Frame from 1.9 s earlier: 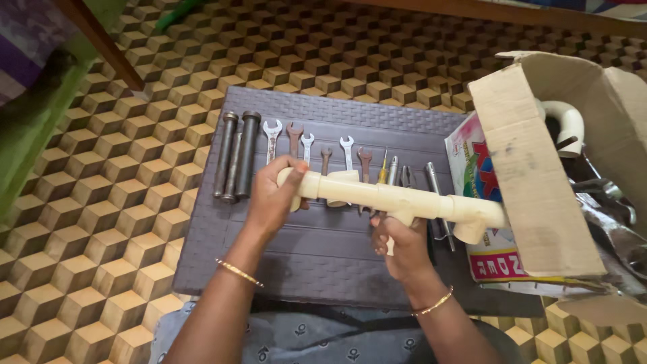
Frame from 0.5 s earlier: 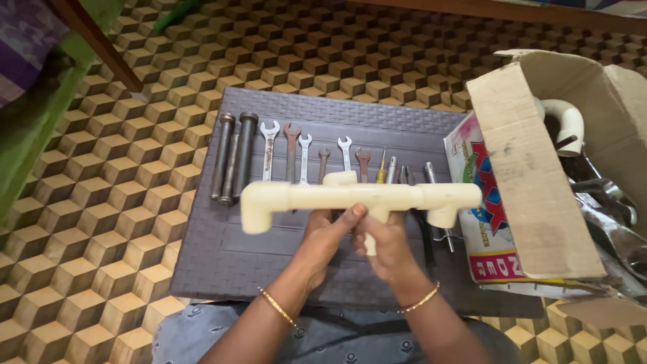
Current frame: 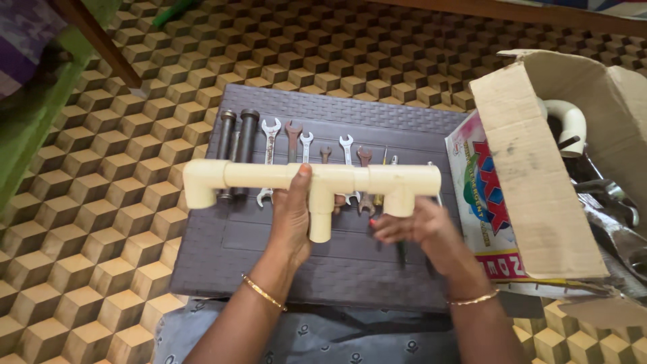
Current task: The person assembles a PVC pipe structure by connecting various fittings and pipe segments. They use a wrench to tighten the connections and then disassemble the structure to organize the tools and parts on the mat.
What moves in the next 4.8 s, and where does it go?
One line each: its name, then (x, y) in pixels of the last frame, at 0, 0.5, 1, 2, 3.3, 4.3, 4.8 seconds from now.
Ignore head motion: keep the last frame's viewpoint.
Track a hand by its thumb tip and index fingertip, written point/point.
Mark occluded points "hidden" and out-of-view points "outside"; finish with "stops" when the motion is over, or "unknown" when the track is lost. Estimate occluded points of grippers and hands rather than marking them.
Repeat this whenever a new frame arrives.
cream PVC pipe assembly: (315, 179) (334, 207) (335, 208) (336, 210) (394, 145) (431, 148) (443, 140)
cream PVC elbow fitting: (342, 179) (342, 179) (342, 179) (342, 179) (342, 179) (356, 182) (358, 179)
left hand: (305, 165)/(326, 175) (366, 199)/(361, 199) (357, 197)/(363, 203) (377, 205)/(366, 207) (324, 160)/(339, 159) (358, 183)/(354, 165) (359, 185)/(360, 165)
right hand: (404, 217)/(384, 204) (444, 181)/(430, 193) (447, 188)/(435, 195) (444, 185)/(424, 192) (400, 203)/(413, 177) (425, 203)/(429, 184) (424, 200)/(449, 170)

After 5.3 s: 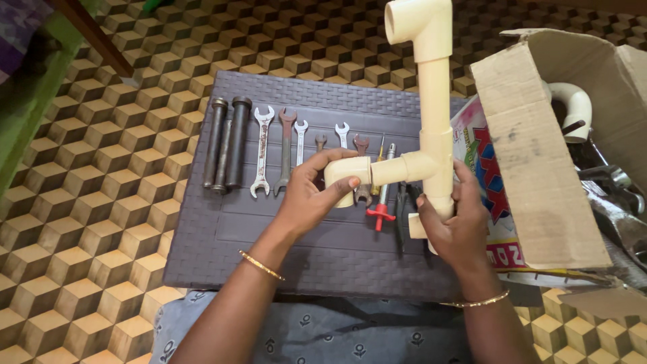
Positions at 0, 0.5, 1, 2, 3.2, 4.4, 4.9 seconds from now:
cream PVC pipe assembly: (436, 136) (439, 132) (437, 134) (448, 131) (455, 128) (445, 130) (443, 130)
cream PVC elbow fitting: (346, 174) (347, 175) (344, 179) (374, 194) (380, 203) (371, 211) (372, 211)
left hand: (359, 182)/(357, 158) (359, 182)/(356, 158) (357, 185)/(357, 162) (383, 211)/(368, 165) (389, 221)/(375, 176) (396, 231)/(380, 201) (398, 234)/(379, 202)
right hand: (422, 198)/(453, 158) (421, 194)/(459, 152) (422, 195)/(457, 152) (437, 185)/(437, 156) (435, 188)/(448, 150) (425, 193)/(442, 152) (422, 193)/(439, 153)

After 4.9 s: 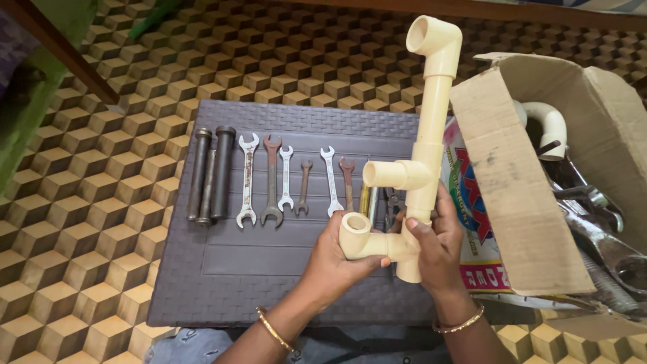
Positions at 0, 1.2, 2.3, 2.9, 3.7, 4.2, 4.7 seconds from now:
cream PVC pipe assembly: (428, 155) (429, 155) (412, 144) (443, 150) (429, 142) (417, 142) (424, 154)
cream PVC elbow fitting: (360, 239) (361, 241) (348, 232) (320, 207) (338, 246) (329, 253) (314, 249)
left hand: (387, 260)/(367, 228) (390, 260)/(369, 229) (376, 250)/(356, 224) (332, 223)/(325, 195) (354, 256)/(343, 239) (348, 264)/(334, 246) (335, 263)/(321, 242)
right hand: (410, 218)/(425, 176) (410, 220)/(426, 178) (450, 209)/(401, 192) (432, 208)/(416, 191) (389, 202)/(396, 182) (364, 200)/(377, 178) (359, 214)/(375, 180)

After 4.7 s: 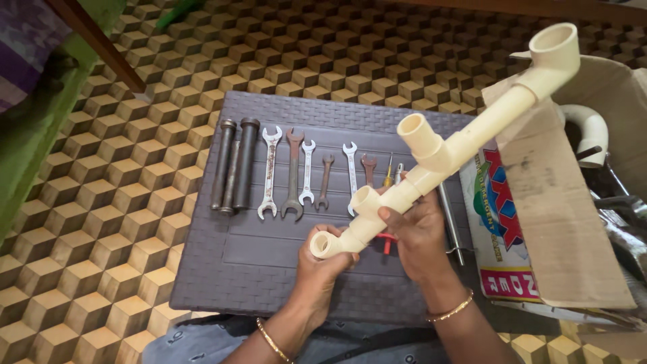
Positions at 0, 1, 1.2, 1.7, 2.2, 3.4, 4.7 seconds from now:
cream PVC pipe assembly: (455, 152) (486, 147) (487, 146) (501, 148) (516, 135) (287, 256) (311, 267)
cream PVC elbow fitting: (335, 244) (344, 235) (344, 233) (348, 235) (323, 211) (184, 178) (319, 192)
left hand: (356, 258)/(342, 237) (373, 242)/(354, 227) (374, 236)/(352, 224) (380, 241)/(357, 228) (341, 218)/(328, 203) (104, 203)/(167, 166) (293, 174)/(314, 176)
right hand: (383, 210)/(401, 177) (398, 211)/(426, 171) (395, 217)/(425, 170) (397, 218)/(429, 173) (426, 209)/(454, 173) (357, 274)/(329, 248) (347, 302)/(346, 256)

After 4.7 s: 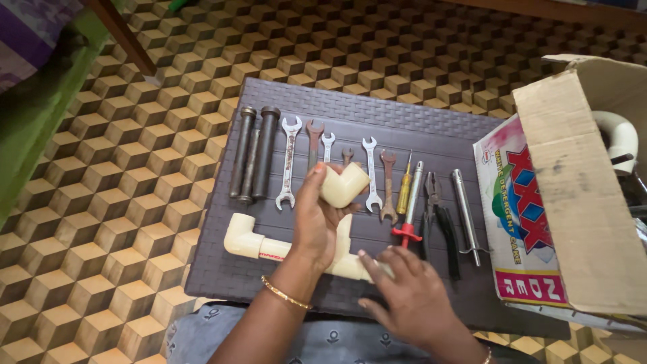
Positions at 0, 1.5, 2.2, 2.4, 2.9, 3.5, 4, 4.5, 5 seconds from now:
cream PVC pipe assembly: (329, 263) (352, 264) stops
cream PVC elbow fitting: (343, 186) (330, 197) (338, 199) (338, 199) (339, 198) (334, 196) (334, 195) (334, 189) (332, 188)
left hand: (318, 167)/(338, 170) (321, 187)/(325, 187) (332, 191)/(334, 189) (334, 191)/(335, 189) (337, 192)/(335, 190) (329, 188)/(330, 186) (329, 189)/(330, 187) (328, 182)/(331, 181) (325, 179)/(328, 178)
right hand: (364, 300)/(365, 253) (362, 232)/(360, 205) (363, 234)/(360, 208) (364, 233)/(361, 207) (395, 221)/(386, 210) (388, 219)/(382, 211) (380, 219)/(383, 206) (412, 210)/(404, 199) (401, 211)/(398, 197)

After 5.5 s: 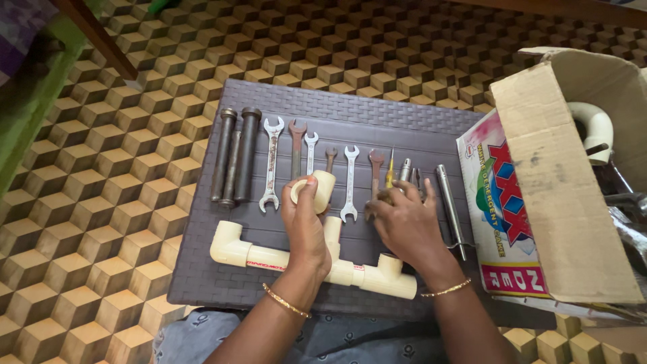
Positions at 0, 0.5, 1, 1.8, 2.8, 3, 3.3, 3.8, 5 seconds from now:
cream PVC elbow fitting: (316, 189) (326, 189) (350, 185) (372, 221) (357, 228) stops
yellow screwdriver: (389, 176) (387, 178) (420, 177) (415, 187) (334, 175) (332, 172) stops
black-handled pliers: (418, 179) (418, 179) (418, 179) (418, 179) (418, 200) (418, 198) (418, 198) (419, 194) (422, 191)
left hand: (309, 182)/(312, 180) (304, 177)/(320, 175) (357, 188)/(358, 172) (388, 228)/(383, 198) (327, 176)/(342, 176) (326, 176)/(341, 176) (325, 175)/(339, 175) stops
right hand: (376, 218)/(370, 208) (378, 202)/(378, 191) (420, 184)/(419, 178) (416, 200)/(427, 183) (428, 229)/(438, 225) (423, 222)/(439, 218) (409, 239)/(430, 203) (409, 240)/(432, 196) (464, 234)/(455, 224)

